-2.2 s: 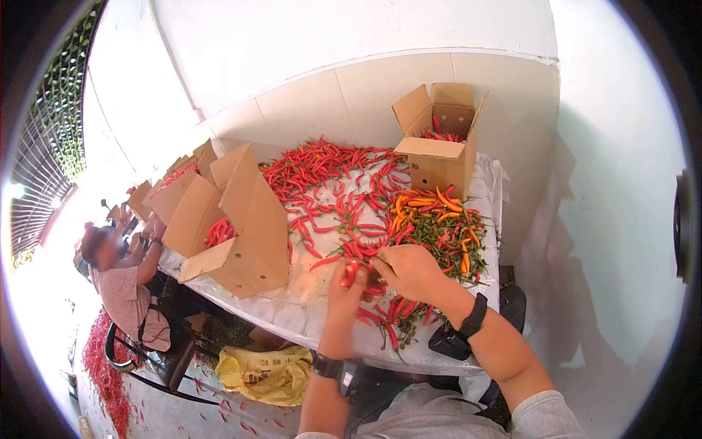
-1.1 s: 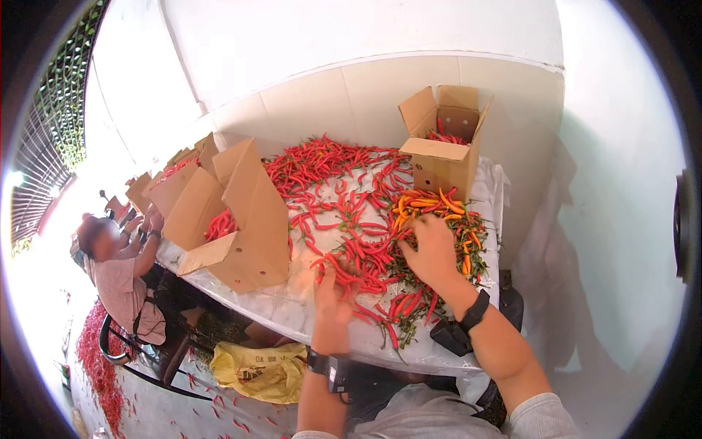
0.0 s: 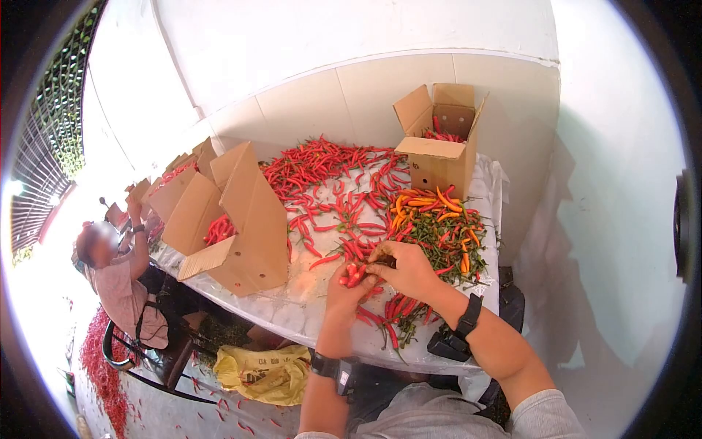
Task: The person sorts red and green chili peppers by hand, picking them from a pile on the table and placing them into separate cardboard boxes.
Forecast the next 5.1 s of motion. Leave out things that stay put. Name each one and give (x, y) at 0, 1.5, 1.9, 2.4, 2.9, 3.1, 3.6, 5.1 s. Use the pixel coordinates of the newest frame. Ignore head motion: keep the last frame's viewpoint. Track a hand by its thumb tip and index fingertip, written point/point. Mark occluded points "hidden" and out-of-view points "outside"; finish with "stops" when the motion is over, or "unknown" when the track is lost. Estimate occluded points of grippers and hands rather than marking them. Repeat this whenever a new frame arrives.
bunch of red chili peppers: (352, 275) (338, 273) (342, 272) (355, 277) (345, 273) (326, 273) (330, 275) (356, 275)
red chili pepper: (393, 305) (389, 312) (382, 281) (371, 293) (359, 281) (340, 283) (336, 288) hidden
left hand: (374, 277)/(367, 264) (354, 270)/(349, 265) (353, 268)/(355, 261) (370, 278)/(368, 262) (353, 269)/(354, 259) (330, 265)/(333, 259) (335, 267)/(339, 261) (375, 277)/(367, 263)
right hand: (372, 270)/(376, 261) (406, 318)/(402, 303) (380, 262)/(380, 257) (371, 262)/(385, 261) (391, 243)/(398, 240) (398, 276)/(397, 257) (392, 342)/(389, 334) (371, 263)/(385, 259)

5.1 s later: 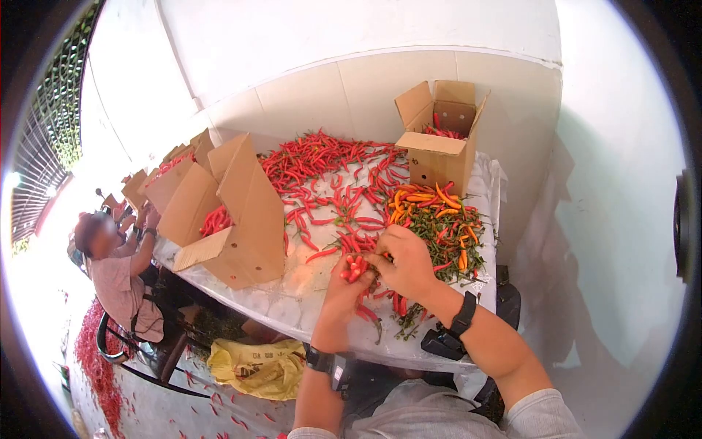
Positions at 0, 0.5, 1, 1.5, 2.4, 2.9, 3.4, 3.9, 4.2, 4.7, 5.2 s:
bunch of red chili peppers: (354, 269) (358, 272) (356, 269) (343, 266) (335, 266) (334, 266) (338, 264) (340, 270) (349, 273) (352, 271) (340, 267)
red chili pepper: hidden hidden hidden hidden hidden (373, 245) (353, 256) hidden hidden hidden hidden
left hand: (373, 272)/(365, 258) (376, 279)/(368, 261) (375, 274)/(362, 260) (359, 266)/(350, 255) (350, 263)/(342, 253) (351, 264)/(340, 253) (354, 263)/(342, 252) (355, 271)/(349, 255) (364, 274)/(359, 260) (370, 272)/(362, 260) (355, 264)/(346, 254)
right hand: (369, 257)/(384, 253) (373, 247)/(375, 256) (421, 248)/(418, 232) (433, 284)/(425, 279) (417, 273)/(405, 264) (394, 247)/(392, 235) (364, 273)/(366, 265) (368, 252)/(376, 257) (365, 260)/(374, 271) (372, 262)/(382, 262) (399, 253)/(410, 243)

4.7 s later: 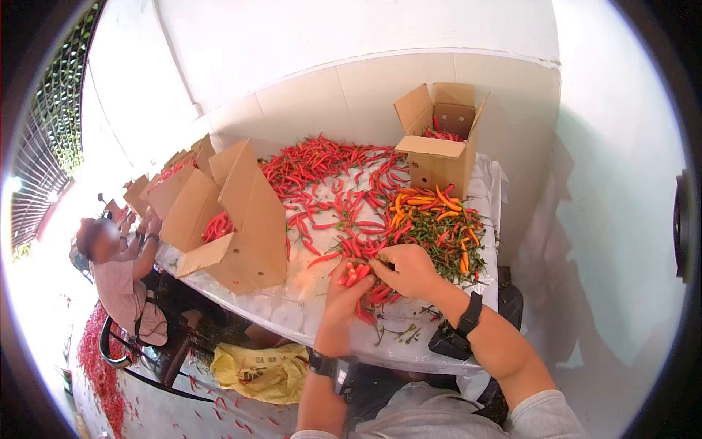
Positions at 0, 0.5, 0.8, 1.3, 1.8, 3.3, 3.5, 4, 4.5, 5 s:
bunch of red chili peppers: (353, 275) (342, 271) (339, 270) (347, 271) (356, 277) (338, 273) (332, 273) (342, 277) (350, 280) (351, 283)
left hand: (372, 276)/(364, 265) (357, 268)/(347, 259) (352, 266)/(346, 257) (365, 271)/(357, 259) (375, 280)/(364, 264) (348, 266)/(344, 257) (345, 265)/(339, 259) (356, 278)/(353, 264) (368, 284)/(363, 265) (369, 290)/(363, 268)
right hand: (373, 266)/(383, 266) (400, 256)/(411, 247) (397, 278)/(404, 264) (374, 262)/(378, 257) (373, 261)/(383, 263) (372, 264)/(377, 258) (366, 274)/(369, 267) (371, 255)/(372, 258) (369, 261)/(375, 266) (371, 258)/(366, 262)

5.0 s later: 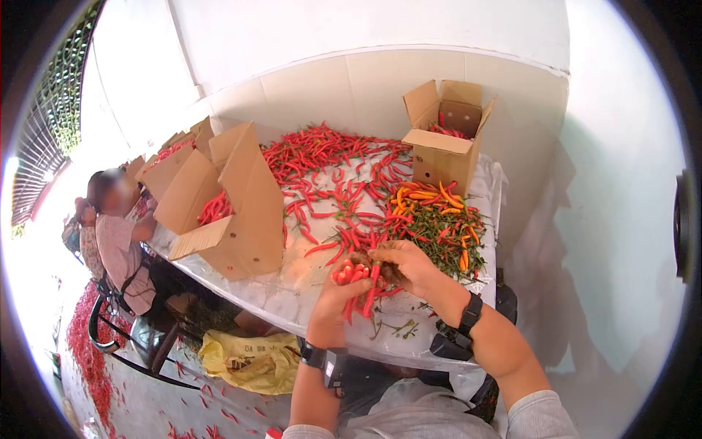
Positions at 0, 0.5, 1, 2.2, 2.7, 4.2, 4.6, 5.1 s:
bunch of red chili peppers: (352, 274) (329, 271) (327, 272) (326, 278) (333, 276) (347, 265) (331, 273) (333, 274)
long red chili pepper: (371, 290) (331, 276) (328, 275) hidden hidden hidden hidden hidden
curved red chili pepper: hidden (395, 296) (395, 296) (395, 296) (395, 296) (395, 296) (388, 273) (380, 245)
left hand: (370, 282)/(365, 259) (326, 257)/(335, 252) (315, 252)/(323, 250) (317, 254)/(322, 250) (327, 254)/(333, 250) (368, 270)/(356, 251) (327, 256)/(336, 251) (332, 255)/(339, 252)
right hand: (374, 250)/(368, 253) (423, 219)/(429, 205) (396, 270)/(388, 256) (367, 298)/(363, 284) (371, 253)/(371, 245) (368, 258)/(378, 256) (386, 303)/(391, 291) (386, 233)/(387, 229)

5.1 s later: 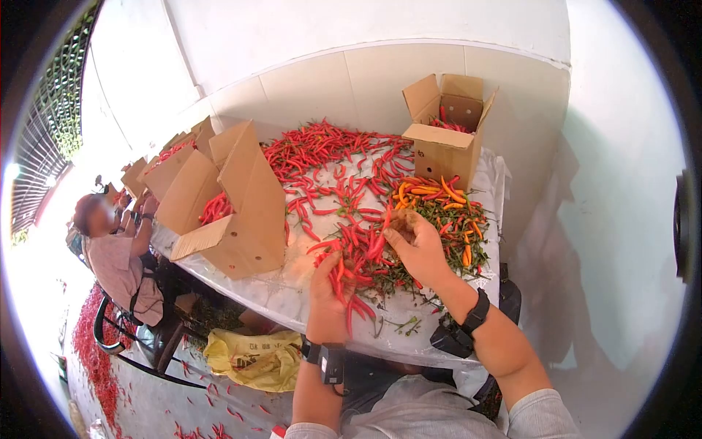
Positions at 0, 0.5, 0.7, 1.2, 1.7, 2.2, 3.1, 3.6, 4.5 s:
bunch of red chili peppers: (335, 271) (339, 263) (342, 261) (357, 265) (361, 263) (328, 272) (342, 262) (358, 265) (353, 262)
curved red chili pepper: (380, 241) (357, 278) (358, 280) hidden hidden hidden hidden hidden hidden
left hand: (333, 252)/(341, 249) (351, 257)/(350, 245) (357, 260)/(354, 245) (380, 276)/(367, 251) (379, 274)/(365, 251) (320, 254)/(326, 246) (357, 261)/(349, 246) (379, 270)/(364, 252) (373, 266)/(358, 249)
right hand: (387, 229)/(387, 225) (366, 275)/(362, 267) (366, 263)/(371, 254) (374, 257)/(390, 257) (377, 243)/(386, 261) (376, 270)/(384, 253) (372, 251)/(381, 248) (376, 251)/(394, 251) (381, 236)/(381, 254)

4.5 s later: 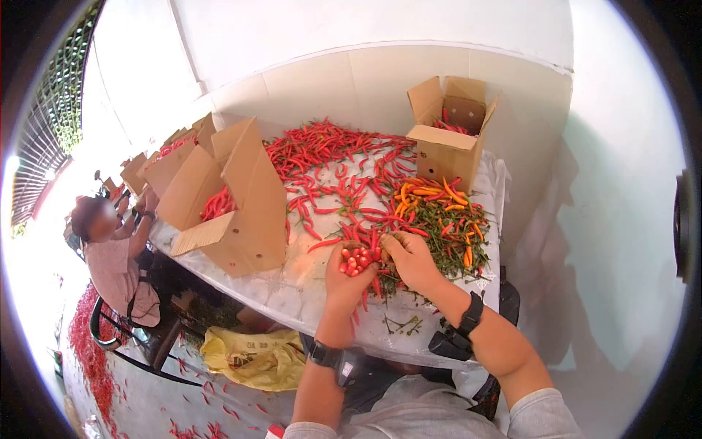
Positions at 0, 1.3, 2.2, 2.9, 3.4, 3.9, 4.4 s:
bunch of red chili peppers: (355, 261) (323, 268) (147, 179) hidden hidden hidden hidden
red chili pepper: hidden hidden hidden (375, 285) (371, 251) (373, 271) (370, 280)
left hand: (376, 265)/(361, 248) (314, 257)/(320, 242) (152, 158)/(149, 164) (276, 209)/(281, 207) (353, 242)/(357, 239) (372, 259)/(373, 248) (375, 263)/(380, 260)
right hand: (385, 235)/(384, 253) (351, 321)/(353, 311) (381, 300)/(385, 291) (382, 292)/(387, 279) (374, 255)/(376, 246) (374, 252)/(384, 251) (375, 245)/(384, 264)

